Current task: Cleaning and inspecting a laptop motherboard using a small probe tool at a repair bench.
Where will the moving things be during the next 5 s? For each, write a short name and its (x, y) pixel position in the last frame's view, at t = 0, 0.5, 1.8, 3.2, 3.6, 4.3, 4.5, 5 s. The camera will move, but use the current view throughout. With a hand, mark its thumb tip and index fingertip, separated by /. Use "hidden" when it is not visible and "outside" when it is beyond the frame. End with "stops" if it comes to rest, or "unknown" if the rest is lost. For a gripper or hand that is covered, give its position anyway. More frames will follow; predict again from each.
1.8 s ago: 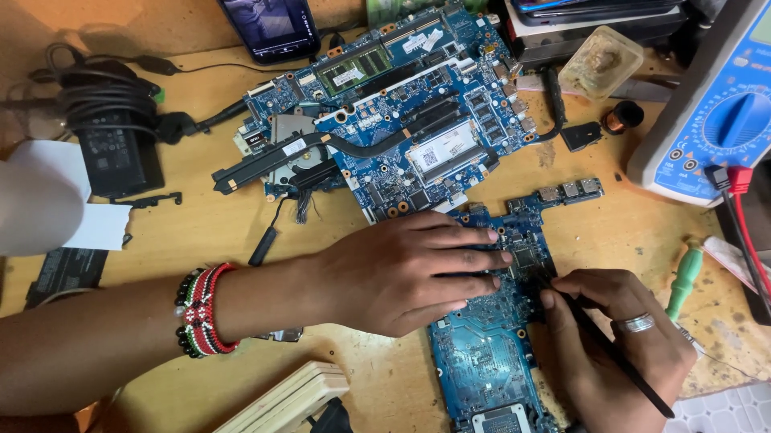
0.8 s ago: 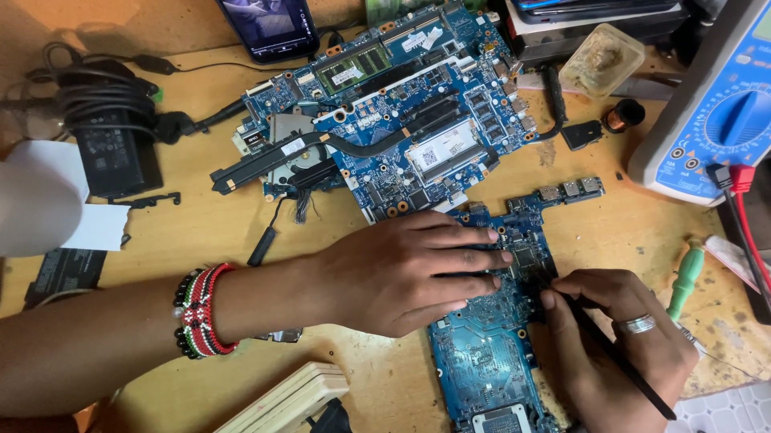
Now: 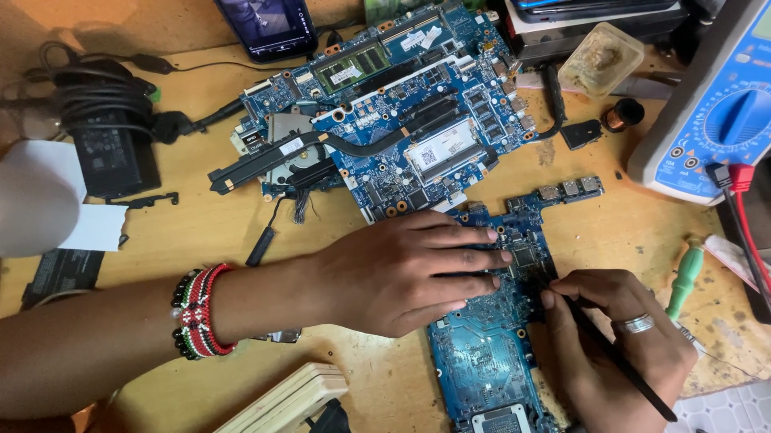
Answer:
black tweezers: (606, 346) (606, 346) (604, 345) (605, 346) (605, 347) (607, 347) (634, 354) (609, 329)
narrow blue laptop motherboard: (489, 322) (489, 322) (488, 323) (488, 323) (488, 323) (489, 323) (491, 327) (460, 328)
left hand: (465, 301)/(494, 286) (463, 301)/(493, 286) (464, 302)/(493, 287) (463, 302)/(492, 287) (464, 302)/(490, 287) (462, 302)/(497, 287) (457, 298)/(495, 290) (430, 307)/(468, 300)
right hand: (549, 287)/(554, 290) (546, 285)/(556, 289) (542, 286)/(555, 293) (542, 286)/(555, 290) (547, 285)/(556, 289) (553, 290)/(556, 292) (578, 292)/(594, 297) (548, 308)/(559, 292)

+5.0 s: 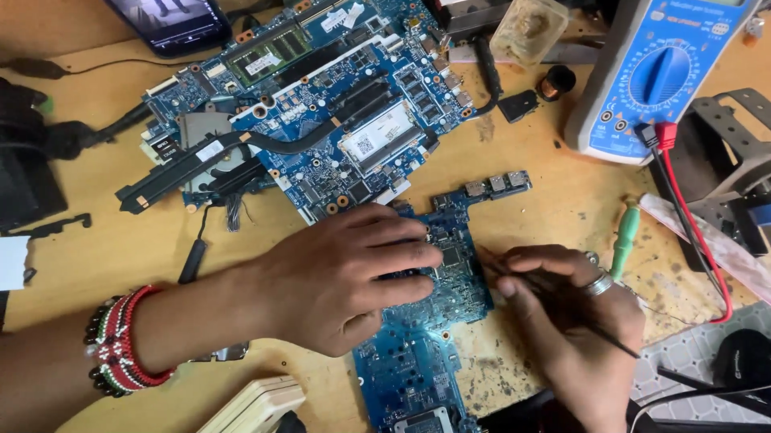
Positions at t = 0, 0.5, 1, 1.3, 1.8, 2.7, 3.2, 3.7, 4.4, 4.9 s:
black tweezers: (558, 301) (545, 308) (542, 310) (548, 313) (546, 316) stops
right hand: (500, 287)/(509, 270) (494, 287)/(494, 278) (491, 288)/(490, 279) (491, 289)/(491, 276) (490, 287)/(493, 278) (488, 288)/(492, 278) stops

